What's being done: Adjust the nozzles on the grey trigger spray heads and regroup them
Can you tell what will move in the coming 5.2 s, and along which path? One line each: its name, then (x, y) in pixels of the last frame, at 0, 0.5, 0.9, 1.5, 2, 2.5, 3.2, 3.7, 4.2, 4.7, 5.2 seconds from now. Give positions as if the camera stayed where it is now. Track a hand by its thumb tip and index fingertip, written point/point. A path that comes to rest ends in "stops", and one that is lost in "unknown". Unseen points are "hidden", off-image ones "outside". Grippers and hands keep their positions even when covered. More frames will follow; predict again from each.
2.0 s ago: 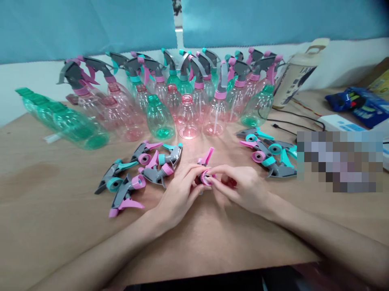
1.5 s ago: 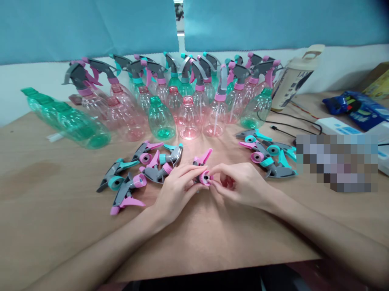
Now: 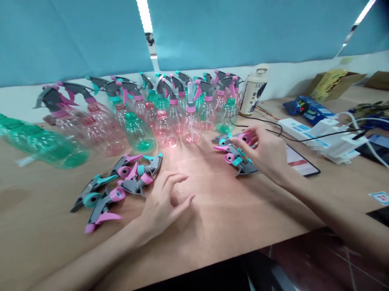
grey spray head with pink trigger and collar: (243, 141) (235, 151) stops
grey spray head with pink trigger and collar: (103, 208) (103, 208) (103, 208) (103, 211) (126, 217) (158, 205) (157, 208) (158, 207) (159, 208) stops
small white round gasket: hidden hidden hidden hidden (132, 208) (166, 196) (163, 200) (165, 200) (166, 202) (168, 199) (171, 197)
left hand: (189, 193)/(189, 180) (197, 194)/(201, 185) (150, 216)/(160, 214) (110, 211)/(113, 198) (133, 217)/(125, 210) (168, 202)/(165, 191) (161, 205)/(163, 193) (165, 205)/(166, 192) (164, 207)/(167, 194) (167, 206)/(169, 194) (169, 207)/(169, 193)
right hand: (233, 142)/(242, 139) (229, 154)/(235, 149) (213, 163)/(223, 144) (182, 184)/(184, 161) (158, 196)/(159, 191) (170, 203)/(165, 193) (164, 216)/(164, 198) (166, 215)/(163, 200) (166, 217)/(163, 201) (166, 216)/(168, 209) (168, 202)/(172, 201)

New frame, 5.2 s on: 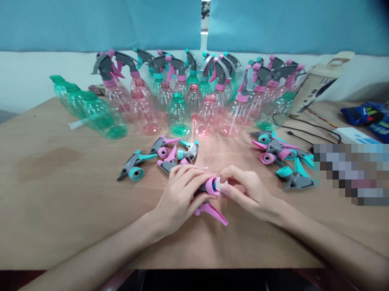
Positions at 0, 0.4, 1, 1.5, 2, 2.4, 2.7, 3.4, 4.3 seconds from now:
grey spray head with pink trigger and collar: (208, 192) (208, 189) (199, 177) (220, 172) (228, 172) (215, 175) stops
small white round gasket: (219, 185) (221, 181) (223, 165) (237, 148) (243, 142) (229, 172) (225, 178) (221, 179) (221, 178)
left hand: (216, 195)/(215, 181) (213, 192)/(213, 178) (205, 176)/(201, 161) (223, 187)/(223, 173) (226, 181)/(228, 176) (218, 184)/(219, 174) (218, 184)/(221, 173) (220, 185)/(223, 175) (217, 185)/(225, 171)
right hand: (218, 190)/(218, 189) (221, 180)/(224, 175) (222, 166)/(218, 160) (238, 147)/(235, 145) (245, 142)/(241, 138) (231, 174)/(222, 169) (226, 178)/(226, 180) (227, 175)/(222, 177) (232, 181)/(224, 178)

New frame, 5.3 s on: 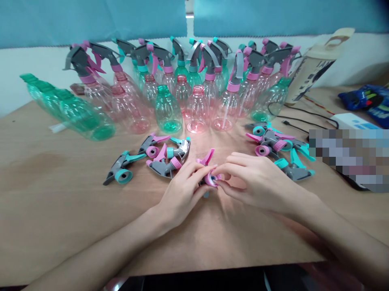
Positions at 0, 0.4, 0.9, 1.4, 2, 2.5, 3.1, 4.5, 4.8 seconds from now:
grey spray head with pink trigger and collar: (208, 175) (209, 178) (211, 180) (210, 180) (209, 178) (218, 187) (291, 157) (271, 148) (278, 153)
small white round gasket: (212, 179) (213, 181) (213, 183) (213, 184) (213, 181) (225, 193) hidden hidden hidden
left hand: (211, 183)/(218, 169) (214, 186)/(220, 174) (214, 188)/(220, 178) (211, 190)/(223, 175) (210, 187)/(219, 170) (224, 200)/(221, 184) (241, 195)/(237, 181) (263, 152)/(264, 141) (201, 154)/(207, 149)
right hand: (221, 179)/(216, 178) (227, 180)/(221, 182) (218, 186)/(213, 183) (223, 182)/(220, 188) (224, 182)/(219, 182) (225, 210)/(227, 184) (307, 168)/(298, 155) (260, 159)/(257, 134) (267, 148)/(259, 130)

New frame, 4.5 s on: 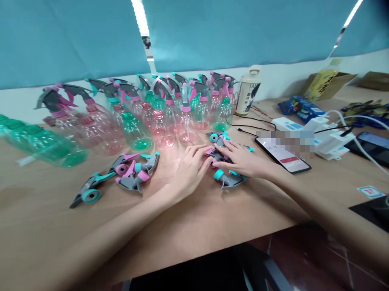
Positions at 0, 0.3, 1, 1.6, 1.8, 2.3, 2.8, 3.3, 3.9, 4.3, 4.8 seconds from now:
grey spray head with pink trigger and collar: (221, 154) (226, 157) (238, 166) stops
grey spray head with pink trigger and collar: (132, 181) (132, 181) (138, 187) (160, 181) (159, 179) (164, 185) (165, 187) (153, 176) (158, 180) (160, 181) (166, 187)
small white round gasket: hidden hidden (150, 184) (168, 182) (167, 181) (170, 190) (171, 192) (176, 189) (173, 186) (177, 178) (176, 190)
left hand: (211, 158)/(212, 149) (158, 167)/(166, 163) (151, 189)/(148, 186) (169, 187)/(169, 177) (167, 187)/(168, 176) (168, 194)/(171, 183) (170, 197)/(173, 187) (160, 186)/(161, 176) (165, 189)/(166, 178) (164, 190)/(167, 180) (171, 197)/(173, 185)
right hand: (215, 164)/(214, 144) (218, 155)/(214, 140) (163, 182)/(162, 181) (176, 188)/(168, 181) (172, 191)/(167, 182) (171, 195)/(169, 189) (176, 192)/(172, 195) (176, 187)/(180, 191) (172, 193)/(178, 182) (175, 178)/(177, 183) (170, 189)/(178, 196)

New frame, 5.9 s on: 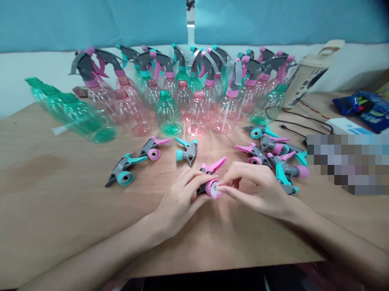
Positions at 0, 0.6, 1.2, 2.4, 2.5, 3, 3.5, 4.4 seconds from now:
grey spray head with pink trigger and collar: (209, 184) (207, 182) (208, 182) (204, 176) (204, 176) (221, 168) (263, 146) (271, 151)
small white round gasket: (216, 189) (212, 186) (213, 187) (209, 181) (209, 180) hidden hidden hidden
left hand: (212, 194)/(217, 182) (206, 192)/(214, 179) (210, 193)/(217, 182) (205, 184)/(211, 172) (205, 185)/(211, 173) (228, 179)/(232, 165) (271, 156)/(280, 141) (184, 164)/(185, 151)
right hand: (222, 189)/(222, 189) (222, 190)/(215, 185) (216, 192)/(211, 188) (215, 183)/(213, 185) (215, 183)/(214, 185) (249, 184)/(242, 183) (372, 221)/(321, 221) (248, 181)/(252, 153)

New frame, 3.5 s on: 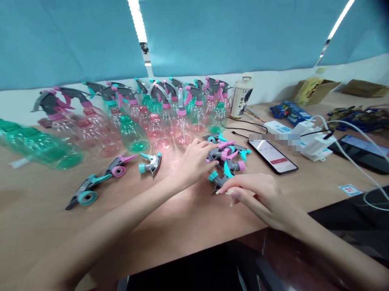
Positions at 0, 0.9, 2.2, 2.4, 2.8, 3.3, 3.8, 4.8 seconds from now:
grey spray head with teal trigger and collar: (153, 163) (153, 163) (145, 180) (146, 181) (145, 184) (146, 186) (148, 187) (152, 190)
left hand: (217, 160)/(220, 147) (149, 178)/(150, 167) (150, 191)/(152, 174) (150, 189)/(153, 178) (152, 193)/(154, 179) (152, 194)/(154, 183) (153, 196)/(159, 182) (156, 200)/(162, 191)
right hand: (231, 190)/(224, 200) (205, 184)/(205, 160) (160, 187)/(160, 187) (159, 189)/(159, 187) (156, 198)/(152, 186) (154, 199)/(155, 186) (154, 200)/(153, 189) (159, 203)/(157, 194)

